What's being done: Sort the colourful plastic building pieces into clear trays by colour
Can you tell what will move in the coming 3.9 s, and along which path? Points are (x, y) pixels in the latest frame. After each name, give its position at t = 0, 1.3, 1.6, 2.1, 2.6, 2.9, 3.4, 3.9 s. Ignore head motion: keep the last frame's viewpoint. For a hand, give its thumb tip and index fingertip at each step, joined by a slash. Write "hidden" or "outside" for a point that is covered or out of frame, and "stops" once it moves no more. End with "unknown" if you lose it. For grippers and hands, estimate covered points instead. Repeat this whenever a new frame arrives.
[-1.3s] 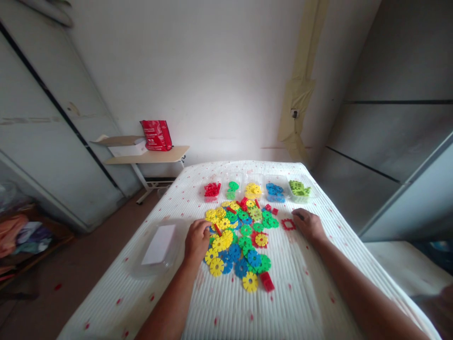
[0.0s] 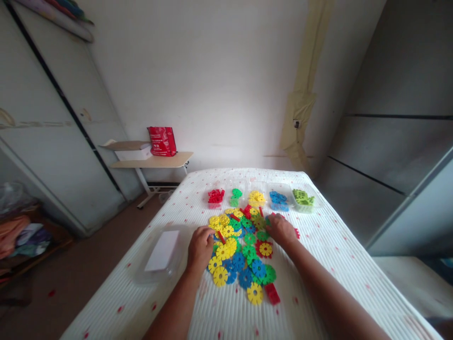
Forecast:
green flower disc: (268, 221) (240, 191) (236, 194) (236, 194) (236, 194) hidden hidden hidden
lime green building piece: (258, 222) (258, 222) (258, 222) (258, 222) (258, 222) (261, 223) (275, 211) (304, 182)
right hand: (268, 225)/(269, 223) (239, 194)/(241, 188) (252, 203)/(249, 204) (275, 230)/(271, 230) (257, 228)/(262, 219) (259, 228)/(263, 222) (275, 214)/(276, 209) (305, 185)/(308, 187)

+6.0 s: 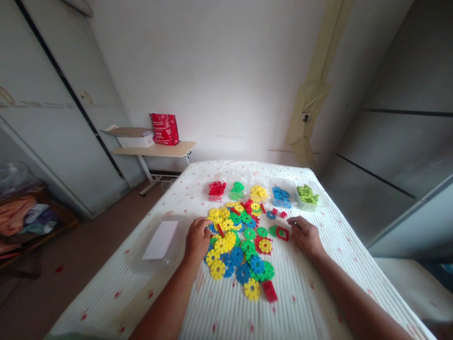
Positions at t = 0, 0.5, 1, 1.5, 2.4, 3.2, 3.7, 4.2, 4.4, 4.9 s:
left hand: (205, 229)/(213, 223) (205, 229)/(213, 224) (206, 227)/(213, 224) (206, 227)/(213, 224) (205, 225)/(212, 222) (204, 226)/(211, 222) (204, 227)/(211, 222) (203, 227)/(210, 221) (205, 224)/(210, 218) (215, 216)/(217, 211)

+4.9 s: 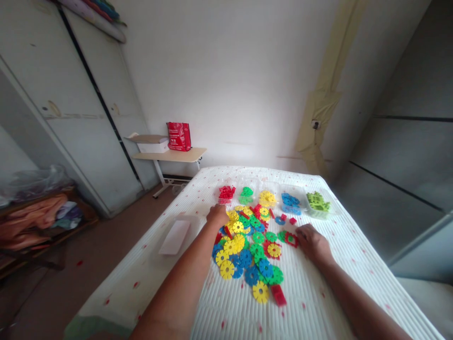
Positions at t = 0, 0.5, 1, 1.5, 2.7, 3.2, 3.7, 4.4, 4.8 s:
yellow flower disc: (231, 214) (231, 214) (249, 207) (265, 195) hidden hidden hidden hidden hidden
small red connector piece: hidden hidden hidden hidden hidden (266, 227) (269, 231) (233, 189) hidden
left hand: (225, 219)/(227, 214) (226, 218)/(226, 213) (253, 215)/(251, 207) (255, 198)/(256, 193) (220, 227)/(223, 221) (229, 226)/(234, 223) (267, 233)/(275, 226) (236, 193)/(238, 193) (235, 188)/(237, 184)
right hand: (299, 231)/(295, 234) (299, 232)/(295, 235) (299, 232)/(295, 235) (299, 231)/(296, 235) (285, 223)/(285, 214) (285, 222)/(280, 222) (292, 228)/(288, 231) stops

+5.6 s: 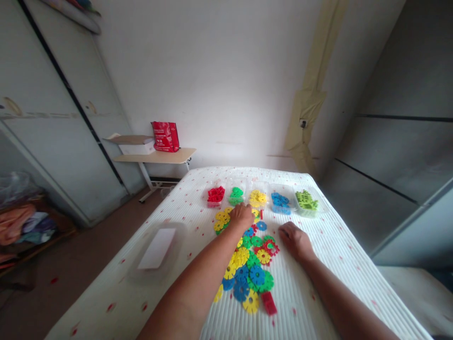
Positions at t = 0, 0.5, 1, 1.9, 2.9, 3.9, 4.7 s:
red square frame piece: (271, 247) (271, 247) (271, 247) (271, 247) (285, 259) (216, 192) hidden
left hand: (251, 213)/(249, 210) (250, 214)/(251, 210) (251, 222)/(252, 219) (261, 223)/(266, 222) (281, 263)/(281, 260) (216, 192)/(212, 185) (207, 234)/(214, 229)
right hand: (281, 230)/(279, 235) (281, 230)/(279, 235) (282, 230)/(279, 235) (282, 230)/(279, 234) (290, 224)/(287, 224) (289, 225)/(286, 225) (287, 227)/(283, 227)

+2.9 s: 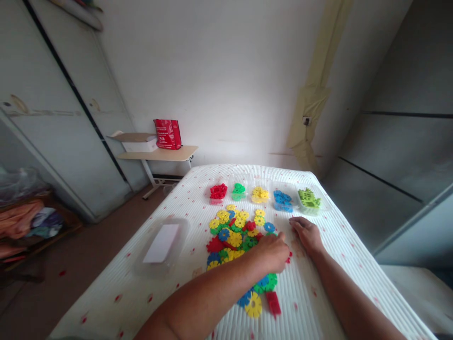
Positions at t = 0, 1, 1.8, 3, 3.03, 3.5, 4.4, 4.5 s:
red square frame piece: (288, 256) (219, 189) hidden hidden hidden hidden hidden hidden
green flower disc: hidden (272, 239) (272, 239) (273, 241) (273, 241) (276, 238) (270, 246) (270, 250)
left hand: (284, 260)/(283, 257) (219, 189)/(215, 182) (210, 230)/(217, 225) stops
right hand: (293, 221)/(290, 221) (292, 223)/(288, 223) (290, 225)/(286, 225) (276, 248)/(269, 239) (277, 248)/(270, 239) (280, 244)/(278, 236) (275, 256)/(271, 246) (274, 260)/(268, 250)

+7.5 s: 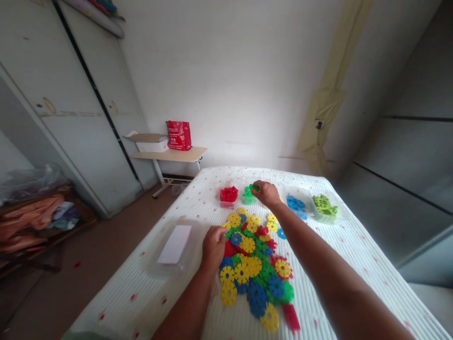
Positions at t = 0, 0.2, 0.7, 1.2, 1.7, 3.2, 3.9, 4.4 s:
yellow flower disc: (272, 218) (272, 218) (272, 218) (272, 218) (272, 218) (271, 218) (276, 228) (279, 221)
left hand: (222, 234)/(228, 233) (221, 235)/(227, 233) (221, 235)/(227, 232) (237, 244)/(237, 231) (236, 244)/(236, 233) stops
right hand: (252, 190)/(253, 187) (256, 186)/(256, 183) (299, 232)/(296, 236) (297, 234)/(293, 236) (294, 234)/(291, 234) (269, 220)/(270, 217) (275, 231)/(277, 227) (277, 225)/(276, 218)

